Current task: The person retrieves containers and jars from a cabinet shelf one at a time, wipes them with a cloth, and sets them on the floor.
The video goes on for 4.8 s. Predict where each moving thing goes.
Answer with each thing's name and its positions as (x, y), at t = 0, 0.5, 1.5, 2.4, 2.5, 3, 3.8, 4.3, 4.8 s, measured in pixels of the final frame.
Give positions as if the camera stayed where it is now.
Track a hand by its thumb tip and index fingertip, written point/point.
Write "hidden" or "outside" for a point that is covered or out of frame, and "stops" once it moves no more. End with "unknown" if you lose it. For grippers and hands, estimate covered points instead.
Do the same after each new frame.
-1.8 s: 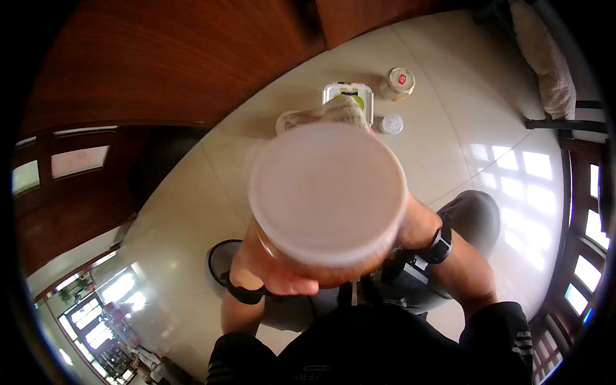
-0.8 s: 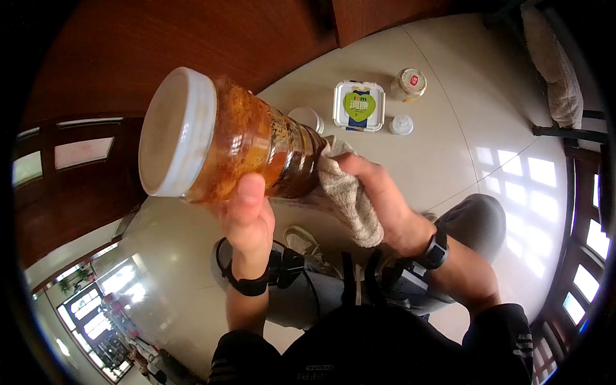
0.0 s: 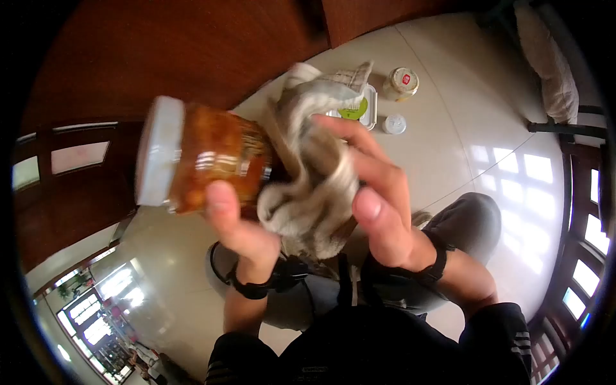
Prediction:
amber-filled jar with white lid: (207, 159) (276, 217) (201, 229) (252, 241) (250, 230) (352, 172) (330, 172) (312, 167) (318, 152)
beige striped cloth: (310, 159) (332, 131) (350, 220) (356, 208) (353, 215) (402, 101) (376, 119) (356, 130) (404, 114)
left hand: (194, 187)/(199, 132) (335, 284)/(247, 128) (166, 311)/(142, 154) (216, 334)/(182, 161) (220, 325)/(193, 152) (383, 226)/(323, 133) (353, 201)/(321, 129) (347, 190)/(307, 126) (354, 194)/(293, 119)
right hand: (345, 187)/(320, 148) (357, 144)/(332, 140) (322, 172)/(295, 169) (334, 154)/(309, 158) (337, 166)/(312, 161) (426, 97)/(406, 84) (375, 142)/(381, 115) (356, 162)/(360, 133) (393, 139)/(402, 111)

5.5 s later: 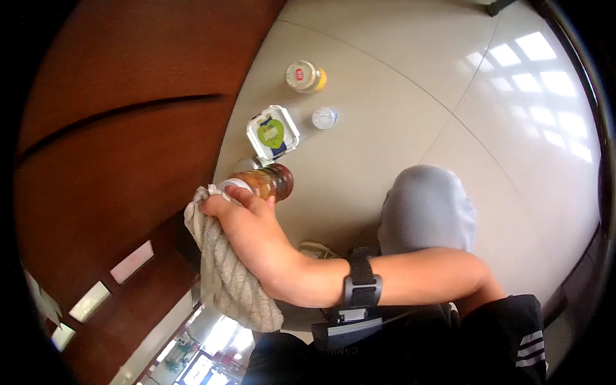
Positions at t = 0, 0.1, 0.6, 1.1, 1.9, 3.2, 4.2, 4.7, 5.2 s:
amber-filled jar with white lid: (262, 183) (279, 183) (316, 160) (323, 160) hidden (326, 156) stops
beige striped cloth: (229, 274) (232, 265) (242, 241) (249, 230) (212, 245) (190, 284) (194, 249) (178, 234) (180, 222)
left hand: (252, 186)/(201, 187) (282, 188)/(235, 180) (334, 162)/(291, 151) (337, 168)/(301, 154) (195, 245)/(192, 239) (168, 308)/(159, 293) (214, 273)/(197, 268) (210, 276)/(188, 274) (200, 247)/(192, 248)
right hand: (213, 199)/(222, 193) (224, 191)/(246, 190) (227, 167)/(247, 184) (244, 159)/(251, 167) (199, 215)/(196, 220) (223, 265)/(202, 237) (232, 270)/(224, 260) (199, 238)/(185, 229) (192, 231)/(178, 220)

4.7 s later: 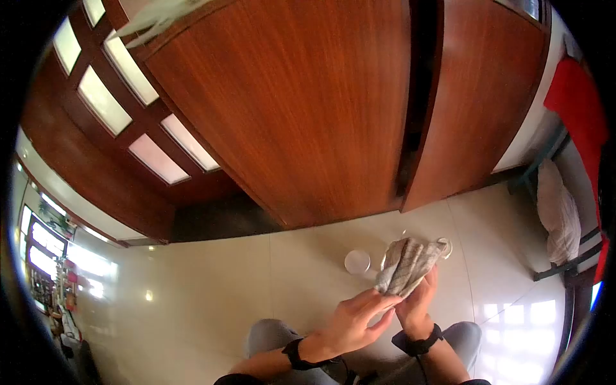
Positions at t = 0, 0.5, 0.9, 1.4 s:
beige striped cloth: (409, 265) (418, 261) (449, 263) (474, 271)
left hand: (393, 310)/(399, 295) (396, 285)/(395, 281) (450, 273)/(446, 265) (449, 332)/(442, 316)
right hand: (389, 279)/(401, 265) (417, 273)/(426, 260) (435, 271)/(432, 266) (443, 283)/(450, 260)

